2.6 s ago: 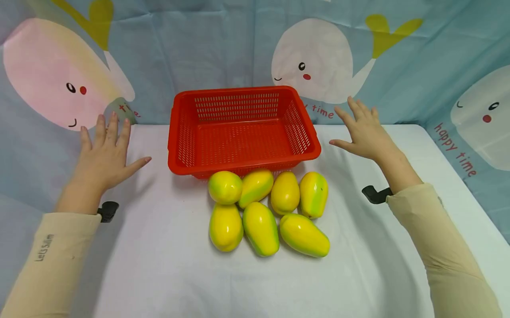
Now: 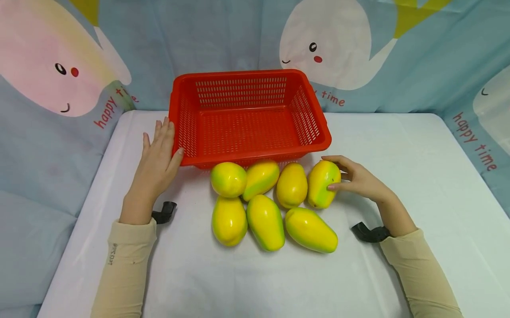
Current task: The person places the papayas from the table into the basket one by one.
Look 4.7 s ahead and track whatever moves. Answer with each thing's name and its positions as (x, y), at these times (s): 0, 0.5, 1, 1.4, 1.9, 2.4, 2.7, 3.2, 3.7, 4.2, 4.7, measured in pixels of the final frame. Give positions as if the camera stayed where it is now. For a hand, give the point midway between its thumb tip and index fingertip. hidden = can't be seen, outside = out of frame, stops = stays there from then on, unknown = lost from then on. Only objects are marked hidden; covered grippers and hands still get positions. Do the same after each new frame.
yellow papaya with green stripe: (324, 184) (336, 175) (346, 165) (353, 156) (349, 140) (328, 129) (315, 123) (300, 120) (285, 127) (278, 131) (278, 132)
right hand: (322, 173) (336, 163) (348, 154) (357, 144) (355, 128) (334, 117) (320, 109) (302, 106) (281, 116) (270, 122) (270, 124)

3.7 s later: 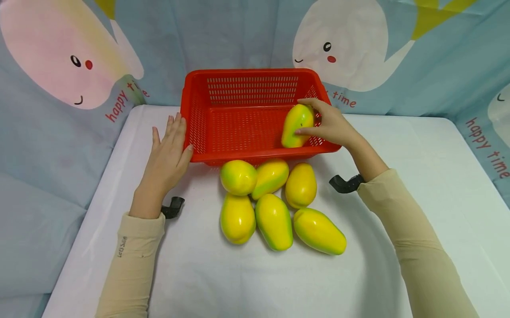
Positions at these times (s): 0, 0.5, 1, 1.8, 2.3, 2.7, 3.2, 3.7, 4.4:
right hand: (293, 115) (281, 122) (281, 123) (296, 118) (332, 150) (332, 193) (322, 216) (317, 225) (315, 226)

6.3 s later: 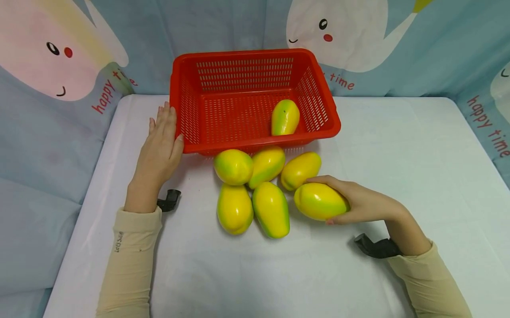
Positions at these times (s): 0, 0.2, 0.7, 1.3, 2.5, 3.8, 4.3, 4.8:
long yellow-green papaya: (321, 201) (323, 197) (327, 188) (325, 178) (292, 122) (259, 110) (253, 113) (253, 120)
right hand: (313, 203) (317, 198) (321, 186) (318, 176) (286, 118) (251, 107) (245, 112) (245, 120)

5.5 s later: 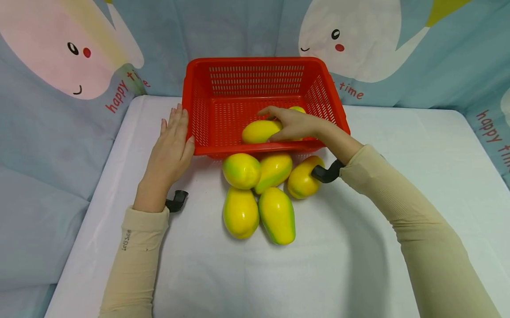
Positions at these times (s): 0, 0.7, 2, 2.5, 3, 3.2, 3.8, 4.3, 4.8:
right hand: (258, 128) (261, 129) (301, 136) (322, 151) (332, 164) (329, 169) (320, 165) (314, 166) (310, 168)

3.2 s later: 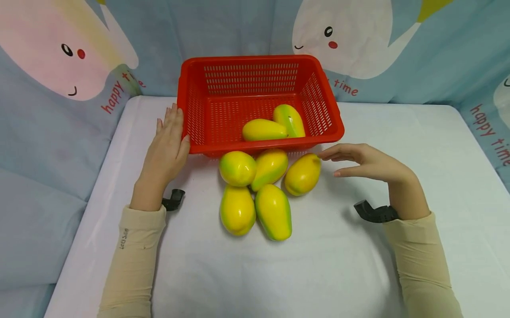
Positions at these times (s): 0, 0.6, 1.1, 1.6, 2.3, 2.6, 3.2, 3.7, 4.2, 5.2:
golden yellow papaya: (303, 174) (303, 174) (303, 174) (302, 175) (307, 178) (308, 179) (308, 179) (316, 174) (324, 173) (321, 168)
right hand: (324, 166) (315, 162) (310, 163) (305, 165) (304, 174) (305, 177) (305, 178) (313, 173) (322, 171) (321, 168)

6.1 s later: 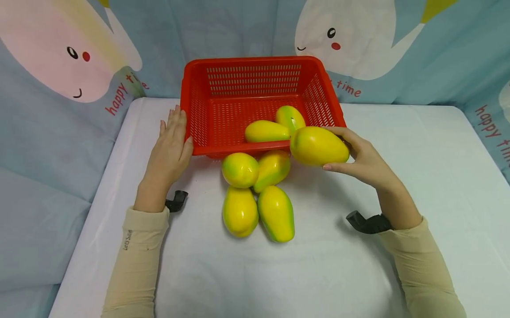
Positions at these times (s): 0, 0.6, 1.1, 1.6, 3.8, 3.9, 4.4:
golden yellow papaya: (319, 147) (298, 133) (277, 128) (258, 125) (226, 136) stops
right hand: (319, 148) (298, 132) (276, 127) (255, 123) (233, 131) (233, 129) (245, 129)

